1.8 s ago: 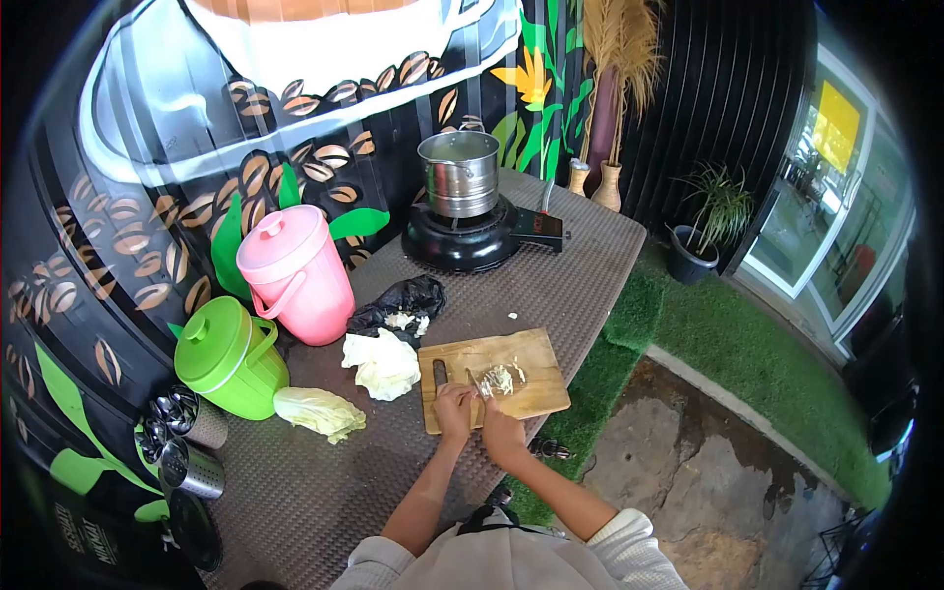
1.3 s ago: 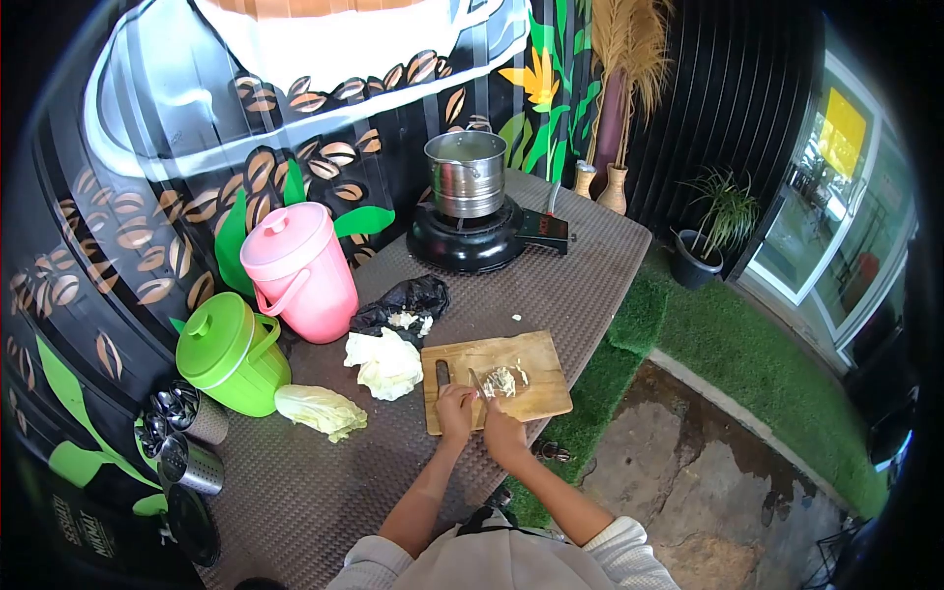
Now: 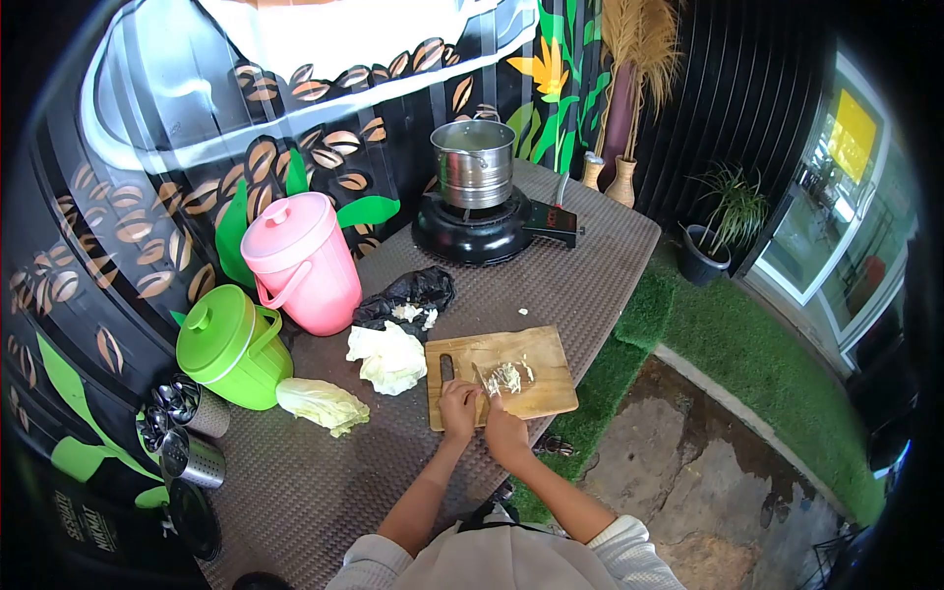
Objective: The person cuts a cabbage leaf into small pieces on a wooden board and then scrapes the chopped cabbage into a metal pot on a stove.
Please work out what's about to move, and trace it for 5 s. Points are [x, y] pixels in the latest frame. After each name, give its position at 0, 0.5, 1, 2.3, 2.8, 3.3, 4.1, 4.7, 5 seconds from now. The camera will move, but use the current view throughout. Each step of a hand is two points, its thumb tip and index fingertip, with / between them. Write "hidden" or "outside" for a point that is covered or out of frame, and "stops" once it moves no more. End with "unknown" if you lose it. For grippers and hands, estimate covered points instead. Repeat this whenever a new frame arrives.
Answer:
black-handled kitchen knife: [485, 389] [485, 384] [483, 383] [493, 397] [524, 386] [538, 384] [576, 372] [577, 386] [556, 391]
left hand: [475, 391]/[477, 388] [477, 391]/[478, 388] [477, 392]/[478, 389] [475, 391]/[475, 389] [482, 387]/[479, 387] [531, 376]/[508, 347] [532, 363]/[526, 356] [533, 374]/[536, 371] [530, 370]/[535, 366]
right hand: [493, 416]/[498, 406] [493, 411]/[498, 404] [490, 410]/[496, 403] [506, 423]/[511, 416] [535, 411]/[547, 405] [555, 398]/[565, 389] [590, 389]/[600, 382] [581, 399]/[592, 400] [562, 411]/[573, 412]

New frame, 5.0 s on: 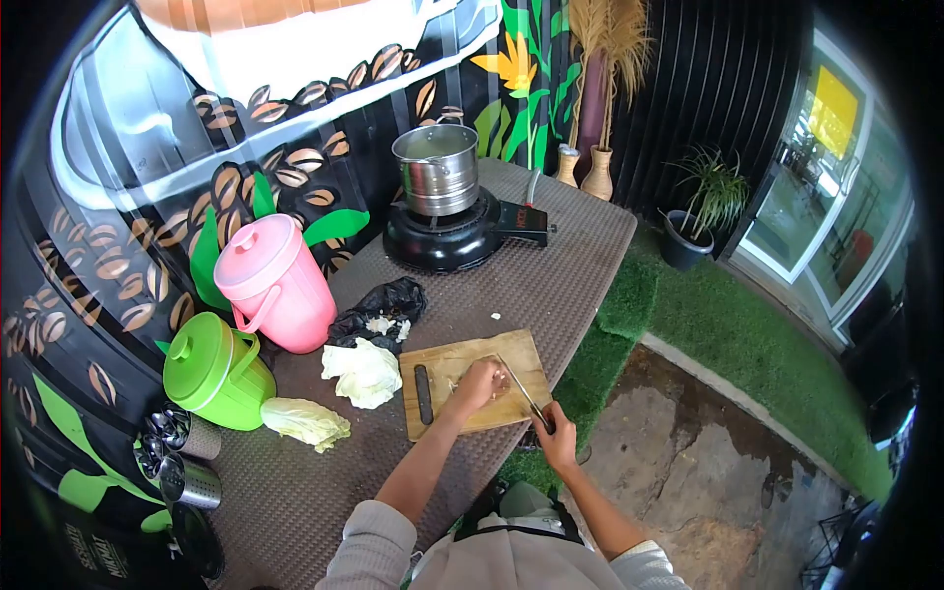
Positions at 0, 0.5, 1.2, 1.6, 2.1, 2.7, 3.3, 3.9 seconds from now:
black-handled kitchen knife: [528, 398] [496, 409] [486, 405] [485, 401] [481, 391] [479, 401] [474, 393] [470, 397]
left hand: [502, 377]/[506, 373] [449, 396]/[450, 388] [460, 388]/[462, 380] [460, 395]/[463, 383] [463, 391]/[462, 386] stops
right hand: [535, 418]/[546, 418] [507, 436]/[517, 435] [495, 423]/[506, 421] [493, 420]/[505, 420] [488, 411]/[496, 405] [487, 424]/[493, 415] [481, 419]/[488, 410] [483, 425]/[489, 408]

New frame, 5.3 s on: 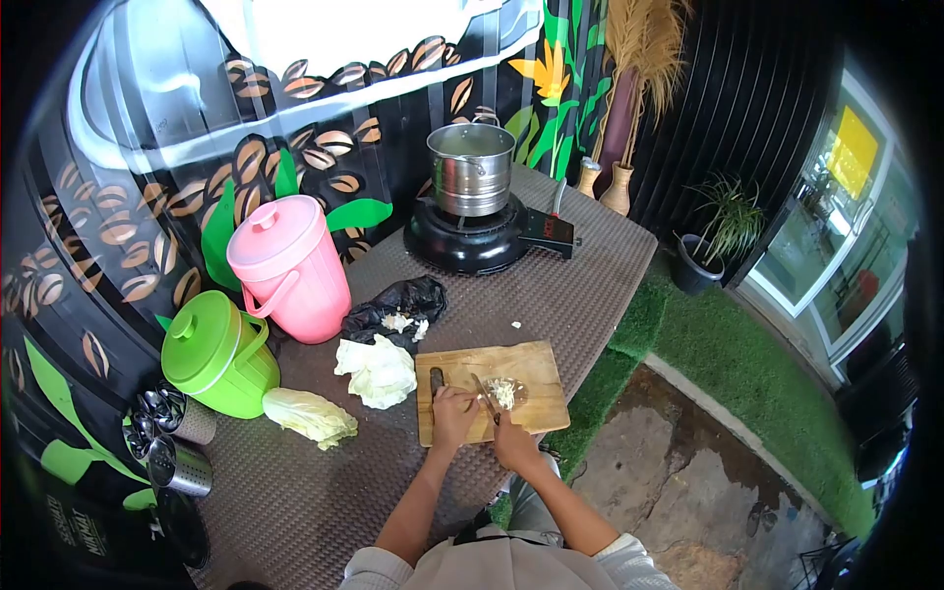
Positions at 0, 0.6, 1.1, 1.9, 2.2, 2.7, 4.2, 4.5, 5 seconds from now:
black-handled kitchen knife: [490, 404] [485, 404] [483, 399] [529, 402] [537, 403] [542, 414] [524, 401] [519, 402] [514, 405]
left hand: [476, 399]/[474, 397] [475, 398]/[474, 395] [474, 399]/[474, 395] [479, 401]/[484, 393] [482, 400]/[504, 388] [500, 404]/[517, 392] [510, 402]/[507, 394] stops
right hand: [498, 433]/[504, 421] [494, 434]/[501, 428] [491, 430]/[500, 425] [530, 420]/[533, 423] [539, 425]/[540, 429] [544, 435]/[546, 441] [529, 418]/[537, 418] [522, 419]/[531, 417] [520, 437]/[526, 430]

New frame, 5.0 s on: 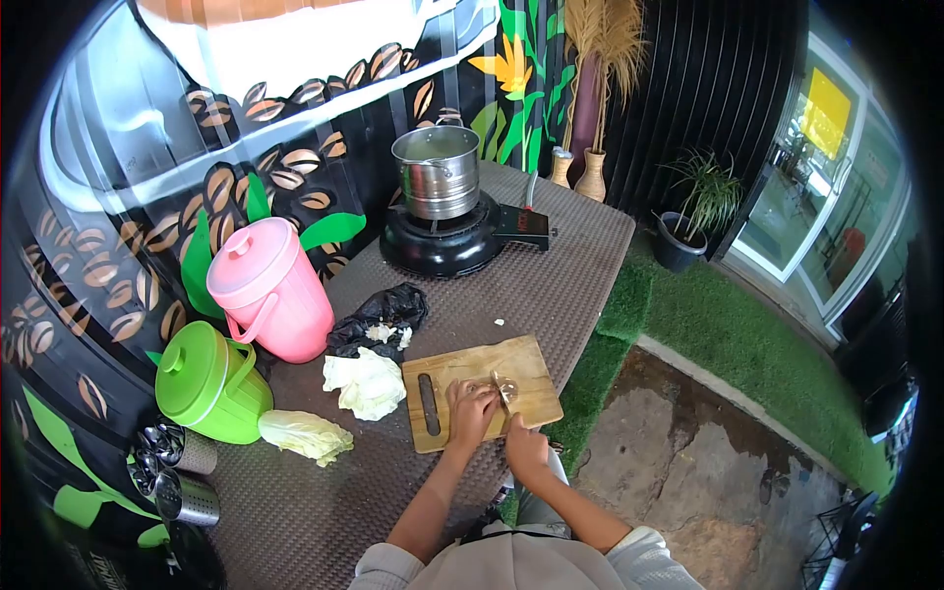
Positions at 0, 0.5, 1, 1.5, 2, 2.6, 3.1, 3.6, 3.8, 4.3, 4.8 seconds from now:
left hand: [497, 400]/[496, 395] [499, 402]/[496, 394] [477, 394]/[478, 383] [481, 394]/[483, 385] [480, 395]/[482, 385] [482, 397]/[482, 387] stops
right hand: [514, 434]/[519, 426] [510, 427]/[516, 420] [508, 426]/[516, 417] [509, 420]/[514, 412] [509, 419]/[517, 412] [502, 431]/[510, 420] [503, 427]/[514, 416] [502, 431]/[510, 427] [503, 419]/[509, 410] [498, 422]/[505, 414] [498, 418]/[506, 406]

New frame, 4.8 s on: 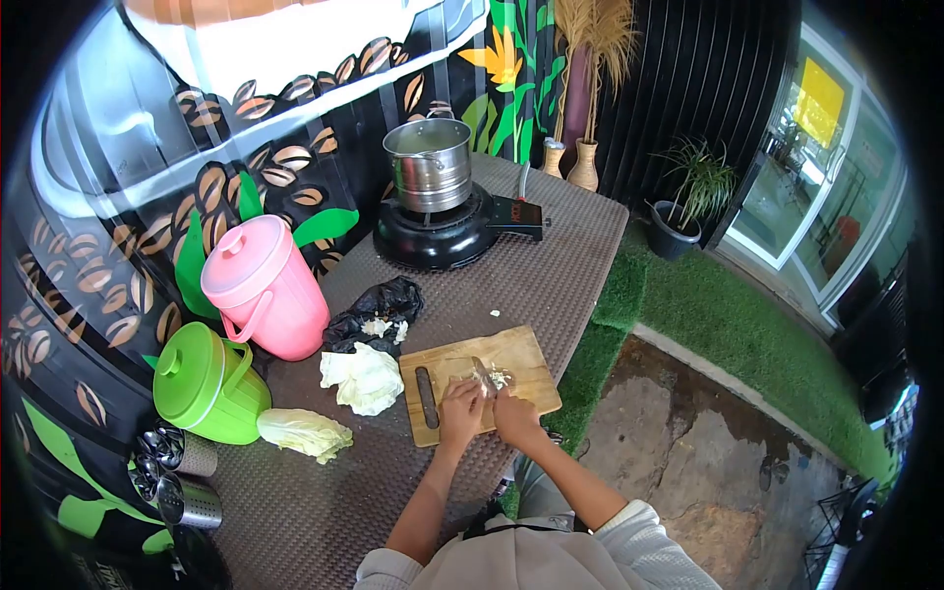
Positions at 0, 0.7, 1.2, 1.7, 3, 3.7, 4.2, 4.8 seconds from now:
right hand: [497, 409]/[504, 397] [499, 419]/[508, 411] [495, 418]/[504, 411] [499, 410]/[510, 404] [492, 420]/[500, 407] [493, 409]/[499, 397] [491, 409]/[496, 399] [485, 420]/[496, 414]

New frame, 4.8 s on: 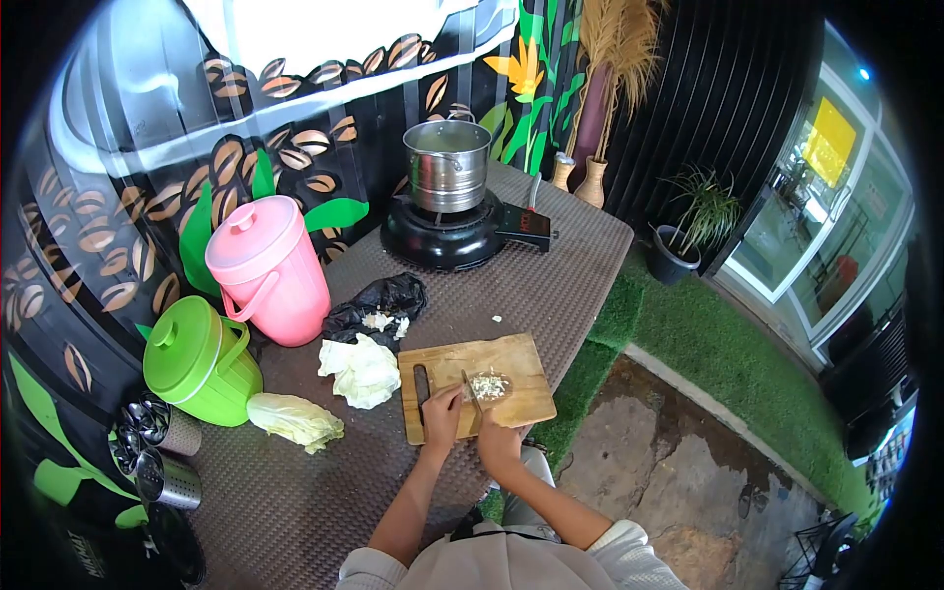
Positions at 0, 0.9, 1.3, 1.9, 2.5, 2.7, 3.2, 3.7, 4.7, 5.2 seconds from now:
black-handled kitchen knife: [475, 400] [477, 397] [477, 401] [475, 402] [470, 391] [470, 398] [467, 395] [470, 394] [495, 399] [514, 390]
right hand: [481, 423]/[492, 418] [486, 422]/[493, 410] [482, 428]/[488, 419] [485, 427]/[493, 425] [478, 416]/[487, 408] [474, 423]/[484, 415] [478, 424]/[485, 416] [479, 420]/[486, 414] [501, 409]/[511, 406] [518, 409]/[528, 409]

